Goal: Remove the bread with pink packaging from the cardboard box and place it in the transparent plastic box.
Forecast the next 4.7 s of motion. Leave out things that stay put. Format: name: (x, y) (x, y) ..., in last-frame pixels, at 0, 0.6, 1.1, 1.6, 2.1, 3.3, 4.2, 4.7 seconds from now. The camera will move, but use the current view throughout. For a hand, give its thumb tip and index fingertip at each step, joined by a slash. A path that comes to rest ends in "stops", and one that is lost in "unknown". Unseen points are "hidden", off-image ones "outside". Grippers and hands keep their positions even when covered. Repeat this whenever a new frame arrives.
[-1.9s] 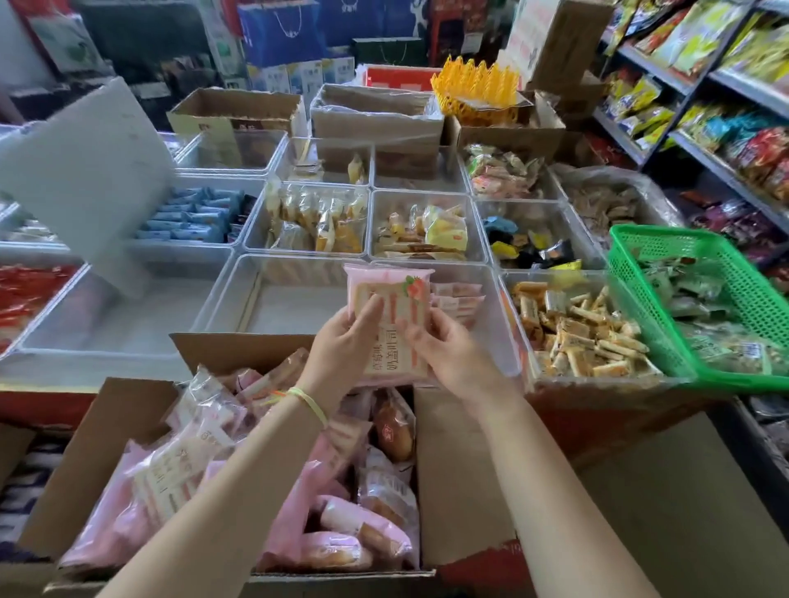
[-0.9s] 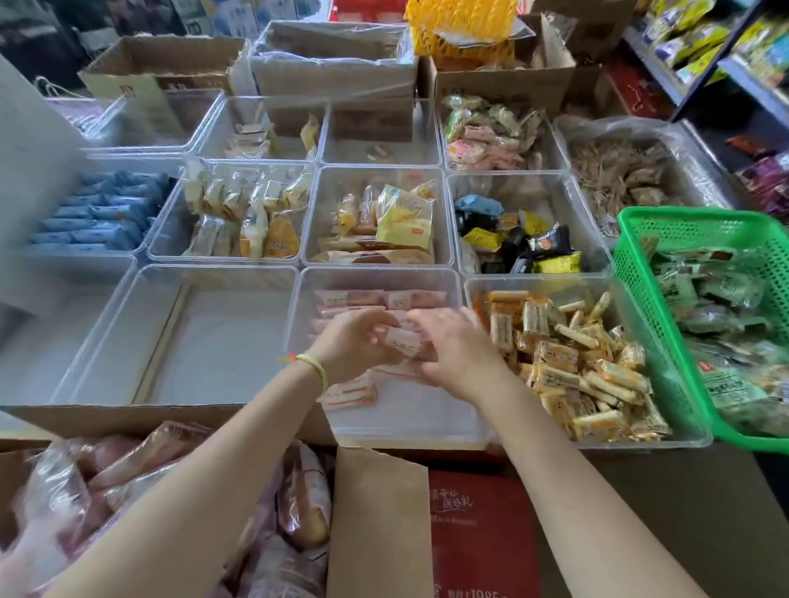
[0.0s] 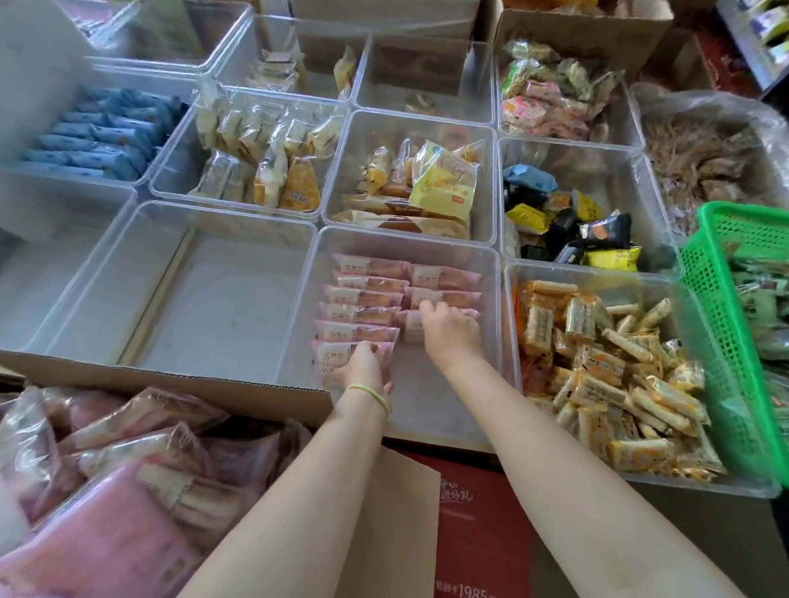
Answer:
pink packaged bread: (425, 324) (443, 315) stops
pink packaged bread: hidden hidden hidden outside outside (469, 316) (419, 322) (424, 337)
left hand: (379, 342)/(363, 351) (403, 345)/(416, 329) (218, 421)/(250, 432) outside/(14, 557) outside (450, 346)/(443, 322) (394, 344)/(392, 333) (401, 346)/(384, 341)
right hand: (441, 325)/(431, 313) (427, 333)/(411, 334) (228, 515)/(241, 532) outside outside/(34, 595) (470, 341)/(490, 313) (440, 328)/(435, 313) (437, 353)/(427, 333)

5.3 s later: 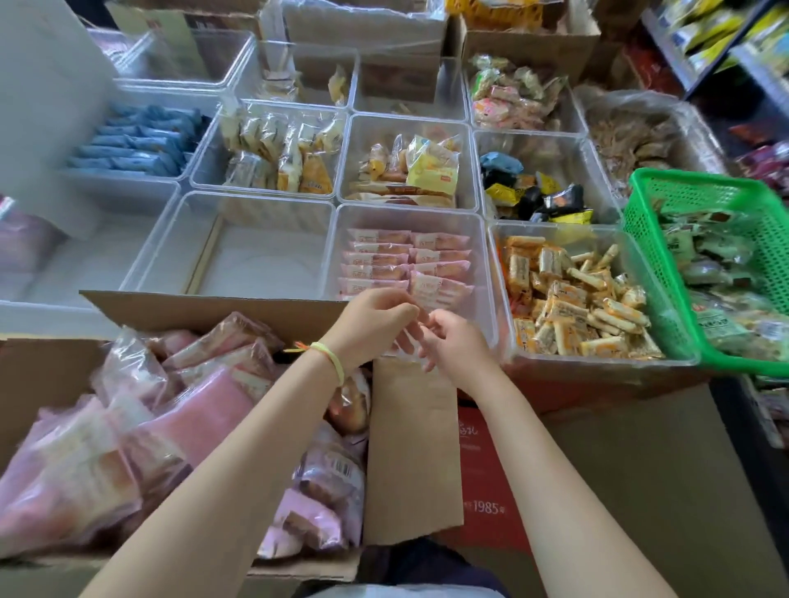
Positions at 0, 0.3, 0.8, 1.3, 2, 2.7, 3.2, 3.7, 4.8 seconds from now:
pink packaged bread: (200, 417) (200, 417) (224, 431) (254, 374) (459, 299) (416, 305) (433, 303) (445, 302) (445, 302)
pink packaged bread: hidden hidden hidden hidden hidden hidden hidden (232, 455) (229, 517)
left hand: (408, 313)/(426, 323) (290, 382)/(300, 391) (201, 397)/(216, 389) (193, 350)/(236, 353) (449, 288)/(452, 291) (368, 303)/(354, 321) (396, 291)/(363, 295) (430, 309)/(442, 312) (246, 462)/(236, 474)
right hand: (415, 322)/(417, 334) (288, 430)/(302, 427) (183, 475)/(246, 390) (269, 369)/(228, 375) (484, 285)/(479, 288) (446, 288)/(439, 281) (424, 306)/(418, 302) (437, 328)/(428, 338) (281, 524)/(300, 518)

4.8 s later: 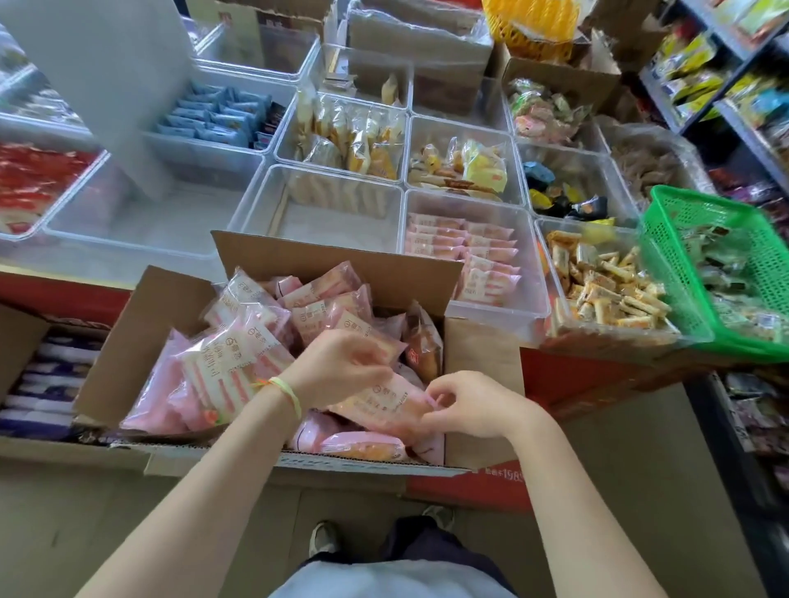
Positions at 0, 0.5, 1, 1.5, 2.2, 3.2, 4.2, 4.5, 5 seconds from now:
pink packaged bread: (385, 404) (458, 316) (561, 259) (468, 267) (452, 285) stops
pink packaged bread: (366, 333) (366, 333) (366, 333) (366, 333) (366, 333) (357, 350) (543, 238) (485, 279) (475, 298)
left hand: (388, 368)/(378, 378) (431, 259)/(429, 276) (494, 223)/(496, 229) (445, 260)/(434, 276) (445, 261)/(435, 280) (332, 330)/(327, 310) (466, 243)/(452, 260) (447, 258)/(443, 283) (444, 246)/(445, 273)
right hand: (416, 420)/(426, 419) (495, 282)/(482, 291) (584, 255)/(579, 251) (486, 261)/(482, 260) (485, 266)/(483, 260) (371, 351)/(374, 352) (549, 237)/(556, 227) (507, 275)/(500, 270) (501, 283)/(491, 270)

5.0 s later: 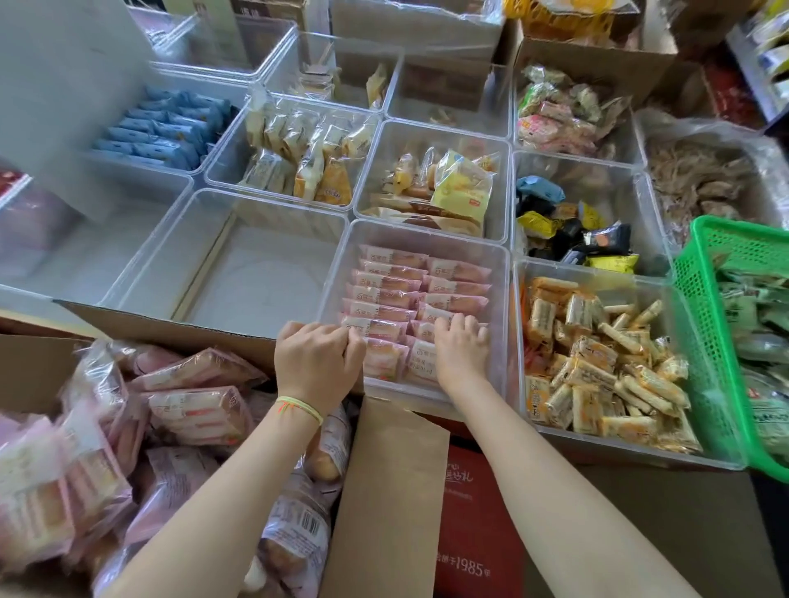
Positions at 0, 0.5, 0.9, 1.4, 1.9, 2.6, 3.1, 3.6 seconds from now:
pink packaged bread: (200, 415) (200, 415) (191, 428) (180, 444) (204, 478) (479, 337) (466, 308) (392, 340)
left hand: (343, 321)/(340, 358) (351, 334)/(344, 365) (191, 385)/(211, 376) (123, 446)/(142, 418) (179, 496)/(221, 450) (420, 331)/(433, 334) (439, 330)/(437, 296) (368, 340)/(379, 320)
right hand: (452, 349)/(444, 330) (427, 343)/(423, 361) (270, 430)/(265, 454) (191, 442)/(205, 432) (213, 399)/(246, 400) (467, 340)/(474, 315) (459, 328)/(456, 302) (408, 355)/(411, 330)

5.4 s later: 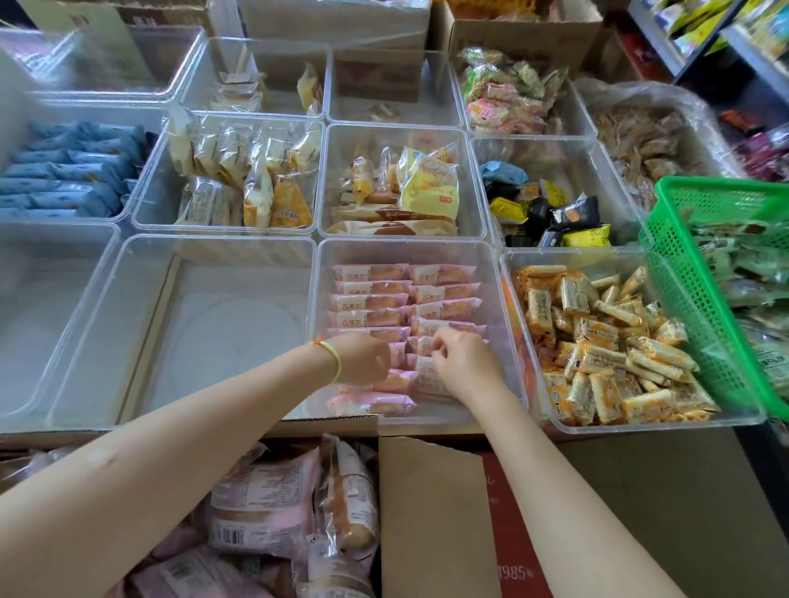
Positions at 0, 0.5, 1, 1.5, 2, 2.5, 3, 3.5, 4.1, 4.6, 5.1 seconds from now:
pink packaged bread: hidden hidden hidden hidden outside outside outside outside outside (447, 555) (481, 334)
round bun in pink wrapper: hidden hidden hidden outside outside outside (219, 590) (220, 568) stops
left hand: (373, 370)/(372, 375) (396, 379)/(394, 379) (397, 369)/(391, 375) (383, 333)/(399, 336) (225, 502)/(236, 519) outside (14, 594)/(36, 594) outside outside/(89, 548) (420, 467)/(432, 451) (445, 402)/(448, 397)
right hand: (440, 347)/(433, 350) (466, 362)/(460, 350) (446, 372)/(444, 370) (438, 364)/(456, 389) (256, 579)/outside outside/(187, 561) (183, 576)/(223, 554) outside outside/(177, 588) (451, 551)/(430, 493) (484, 352)/(481, 329)

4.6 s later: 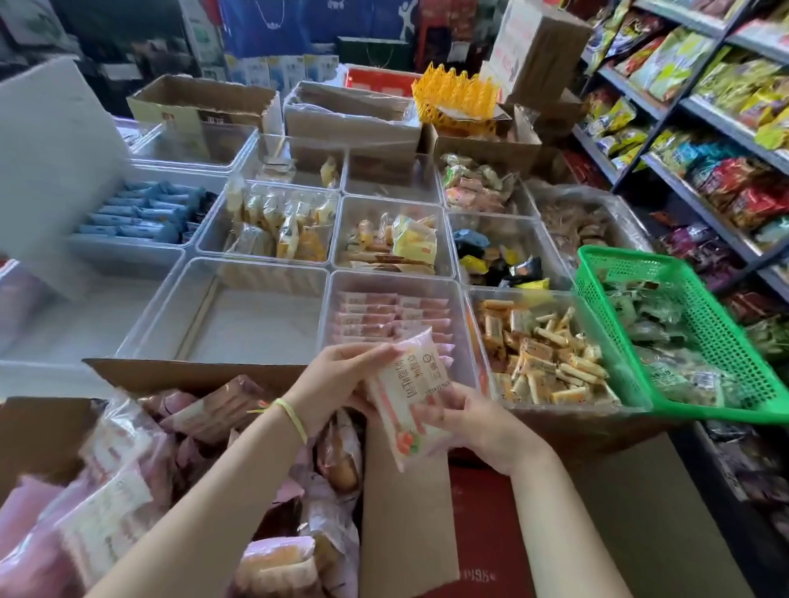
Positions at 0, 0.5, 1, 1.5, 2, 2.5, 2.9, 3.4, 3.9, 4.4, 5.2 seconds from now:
pink packaged bread: (411, 395) (443, 323) (418, 380) (411, 382) (412, 381) (436, 374) (429, 379) (429, 379) (429, 379) (429, 379) hidden
pink packaged bread: (111, 524) (111, 524) (111, 524) (111, 524) (111, 524) (111, 524) (111, 524) (114, 554) (172, 491) (357, 465) (408, 374)
left hand: (398, 349)/(405, 353) (418, 372)/(421, 374) (420, 388)/(403, 402) (424, 386)/(421, 389) (439, 387)/(430, 386) (441, 370)/(449, 372) (308, 413)/(321, 419) (109, 495)/(123, 465) (131, 423)/(149, 418) (338, 392)/(345, 389) (409, 399)/(396, 391)
right hand: (414, 405)/(404, 390) (445, 334)/(444, 324) (434, 383)/(427, 377) (434, 372)/(427, 360) (443, 366)/(432, 348) (440, 356)/(440, 355) (329, 430)/(336, 457) (103, 557)/(135, 523) (176, 480)/(189, 470) (351, 426)/(345, 419) (418, 365)/(415, 368)

